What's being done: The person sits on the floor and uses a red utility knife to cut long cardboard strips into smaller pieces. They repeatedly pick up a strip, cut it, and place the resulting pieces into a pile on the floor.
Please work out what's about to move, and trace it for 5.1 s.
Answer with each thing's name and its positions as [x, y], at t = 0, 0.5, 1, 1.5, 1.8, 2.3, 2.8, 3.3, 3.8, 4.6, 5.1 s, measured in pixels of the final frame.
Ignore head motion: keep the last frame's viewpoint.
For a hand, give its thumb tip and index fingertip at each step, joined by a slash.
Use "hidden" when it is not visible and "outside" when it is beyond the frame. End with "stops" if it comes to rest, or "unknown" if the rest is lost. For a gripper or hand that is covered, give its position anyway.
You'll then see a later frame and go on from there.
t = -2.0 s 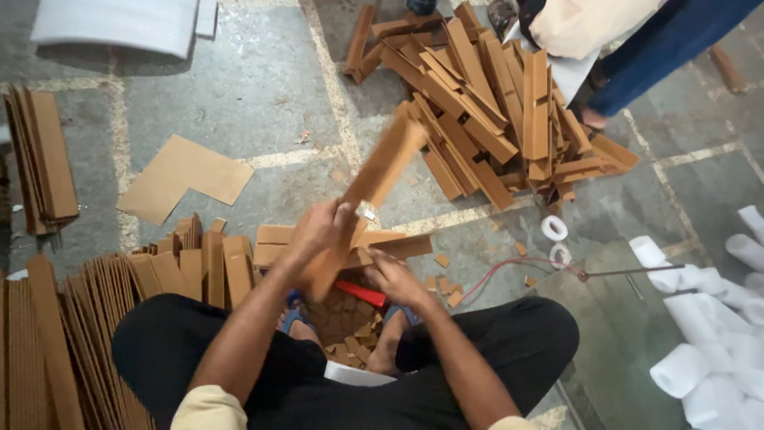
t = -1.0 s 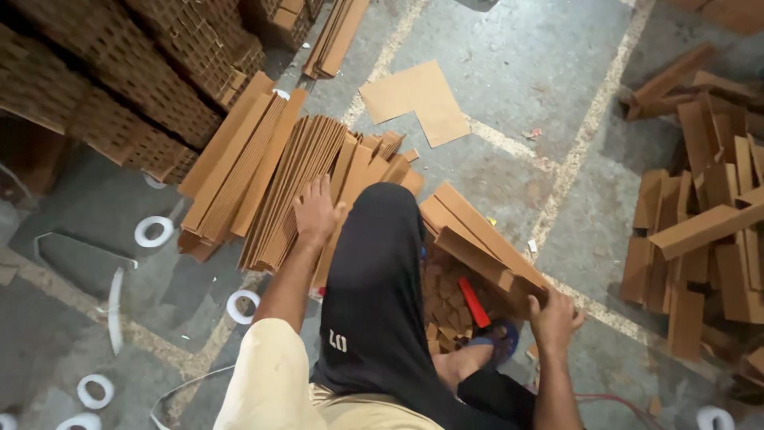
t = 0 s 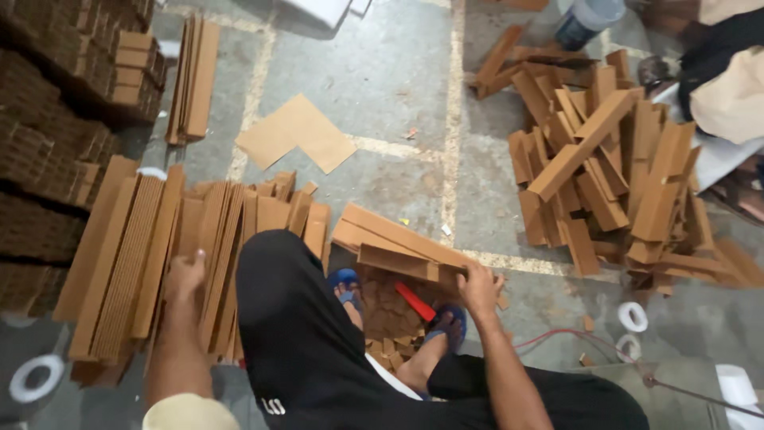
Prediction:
red utility knife: [414, 301] [414, 301] [414, 301] [414, 301] [414, 301] [414, 301] [414, 301] [414, 301] [400, 299] [420, 266] [422, 266]
angled cardboard strip: [187, 257] [191, 278] [173, 254] [387, 197] [405, 245] [406, 249] [417, 261] [419, 249] stops
notched cardboard template strip: [420, 266] [413, 273] [416, 277] [404, 273] [405, 264] [401, 264] [412, 275] [414, 265] hidden hidden hidden
left hand: [202, 250]/[185, 258] [212, 271]/[200, 277] [190, 260]/[174, 269] [402, 195]/[405, 197] [426, 240]/[422, 237] [347, 226]/[345, 218] [350, 235]/[350, 225] [359, 203]/[348, 192] [402, 240]/[404, 238] stops
right hand: [458, 277]/[465, 265] [456, 279]/[461, 270] [459, 285]/[460, 277] [449, 286]/[449, 271] [451, 272]/[452, 266] [466, 273]/[482, 256] [484, 277]/[487, 275] [465, 278]/[469, 279] [409, 309]/[412, 303] [416, 276]/[427, 267] [414, 276]/[424, 271]

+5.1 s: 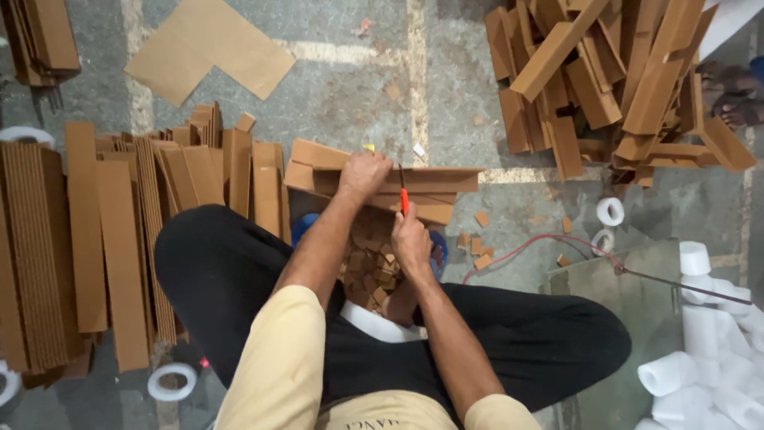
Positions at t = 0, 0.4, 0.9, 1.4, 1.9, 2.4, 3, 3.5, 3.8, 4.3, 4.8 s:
red utility knife: [405, 201] [406, 200] [402, 183] [416, 208] [415, 198] [407, 184] [399, 248] stops
angled cardboard strip: [395, 182] [399, 180] [404, 182] [395, 179] [397, 179] [394, 183] [400, 181] [435, 114] [501, 143] [479, 148] [459, 87]
left hand: [382, 170]/[383, 168] [384, 168]/[385, 166] [388, 174]/[387, 170] [385, 172]/[390, 165] [392, 170]/[393, 167] [390, 174]/[390, 171] [384, 192]/[398, 170] [434, 193]/[431, 170] [490, 177]/[492, 169] [498, 175]/[496, 180] [471, 133]/[467, 135]
right hand: [397, 214]/[407, 206] [398, 213]/[408, 209] [397, 194]/[407, 195] [408, 223]/[418, 215] [407, 211]/[419, 211] [404, 194]/[413, 196] [411, 198]/[416, 181] [470, 152]/[468, 142] [505, 177]/[504, 171] [506, 180]/[495, 187] [452, 203]/[448, 196]

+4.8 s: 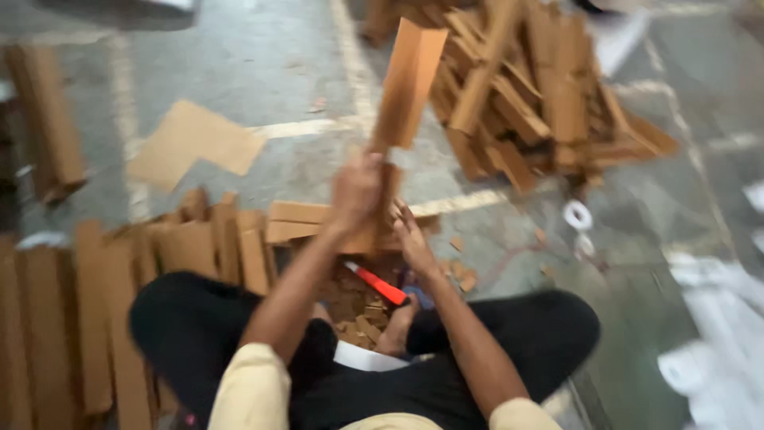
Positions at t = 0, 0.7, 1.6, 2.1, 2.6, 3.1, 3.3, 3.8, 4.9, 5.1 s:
red utility knife: [381, 285] [381, 285] [381, 285] [381, 285] [381, 285] [381, 285] [381, 285] [357, 276] [348, 225] [344, 219]
angled cardboard strip: [392, 134] hidden [421, 135] stops
angled cardboard strip: hidden [98, 340] [130, 154] [330, 234] [334, 225] [343, 222] [339, 220] stops
notched cardboard template strip: [364, 239] [364, 239] [349, 239] [334, 246] hidden hidden hidden hidden hidden hidden
left hand: [381, 159]/[384, 163] [104, 290]/[70, 296] [154, 161]/[149, 143] [382, 217]/[380, 215] [265, 223]/[262, 214] [263, 223]/[259, 209] [259, 210]/[249, 196] [325, 211]/[326, 210] stops
right hand: [400, 229]/[397, 225] [404, 225]/[408, 204] [403, 237]/[397, 228] [389, 230]/[388, 223] [396, 221]/[398, 203] [406, 218]/[413, 214] [399, 231]/[409, 228] [362, 280]/[363, 266] [339, 231]/[350, 229] [338, 226]/[348, 225]

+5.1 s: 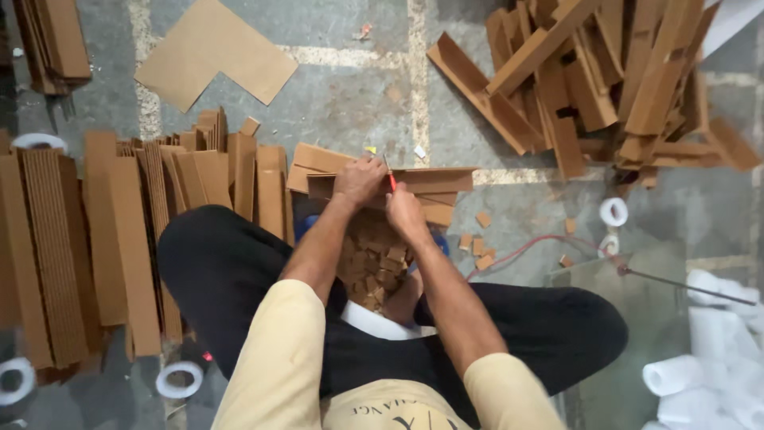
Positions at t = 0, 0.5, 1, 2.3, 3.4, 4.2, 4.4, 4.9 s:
red utility knife: [392, 182] [416, 216] [414, 203] [420, 269] stops
angled cardboard strip: [392, 183] [394, 180] [394, 185] [391, 186] [468, 155] [574, 124] [620, 73] [561, 135]
bunch of cardboard strips: [185, 191] [185, 191] [185, 191] [185, 191] [185, 191] [185, 191] [185, 191] [219, 232]
notched cardboard template strip: hidden hidden hidden hidden [426, 215] [426, 215] [426, 215] [392, 201]
left hand: [378, 174]/[379, 170] [386, 177]/[388, 172] [390, 175]/[391, 172] [384, 207]/[393, 191] [476, 177]/[471, 179] [430, 189]/[423, 147] [118, 262]/[98, 241] [215, 323]/[200, 348]
right hand: [389, 192]/[400, 192] [409, 226]/[419, 221] [406, 214]/[417, 214] [411, 182]/[407, 177] [488, 179]/[482, 183] [581, 154]/[598, 149] [575, 117]/[593, 109] [379, 207]/[384, 189]

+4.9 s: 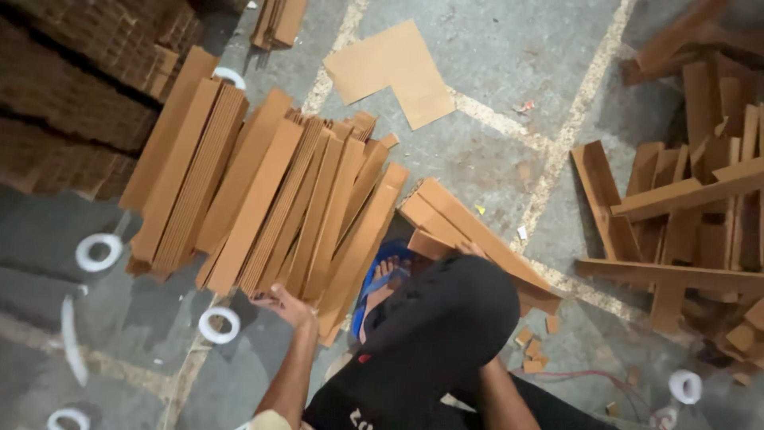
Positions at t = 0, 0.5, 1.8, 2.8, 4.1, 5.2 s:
red utility knife: [484, 346] [484, 346] [484, 346] [484, 346] [465, 317] [499, 286]
angled cardboard strip: hidden hidden [445, 116] [465, 262] [490, 265] [487, 256]
bunch of cardboard strips: [313, 215] [369, 111] [445, 148] stops
flat L-shaped cardboard sheet: [392, 67] [432, 28] [548, 90] [548, 90] [548, 90] hidden
notched cardboard template strip: [489, 269] [481, 270] [492, 287] hidden hidden hidden
left hand: [272, 293]/[247, 307] [341, 172]/[305, 180] [392, 136]/[389, 121] [416, 227]/[417, 219] [478, 248]/[483, 235] [478, 239]/[480, 236]
right hand: [470, 267]/[483, 252] [474, 265]/[487, 253] [525, 301]/[534, 290] [533, 291]/[540, 278] [458, 323]/[468, 313] [477, 289]/[494, 280]

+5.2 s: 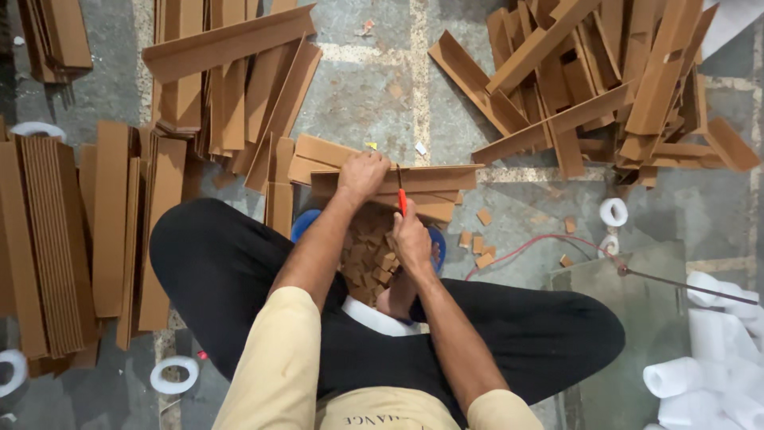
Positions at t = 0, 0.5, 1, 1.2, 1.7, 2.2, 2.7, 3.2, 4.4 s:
red utility knife: [402, 201] [404, 201] [402, 200] [401, 197] [396, 187] [411, 199] [411, 193] [411, 195] [424, 245]
angled cardboard strip: [394, 182] [396, 180] [397, 180] [397, 181] [393, 188] [390, 181] [390, 181] [394, 188] [432, 130]
left hand: [378, 169]/[380, 166] [380, 169]/[381, 166] [381, 169]/[383, 168] [381, 173]/[384, 168] [383, 174]/[383, 170] [385, 174]/[390, 166] [390, 175]/[392, 172] [390, 178]/[391, 174] [425, 204]/[424, 181]
right hand: [396, 214]/[407, 199] [399, 215]/[410, 201] [398, 214]/[409, 205] [396, 212]/[408, 210] [393, 194]/[404, 195] [405, 213]/[415, 210] [404, 210]/[417, 209] [407, 209]/[416, 209] [464, 164]/[463, 151]

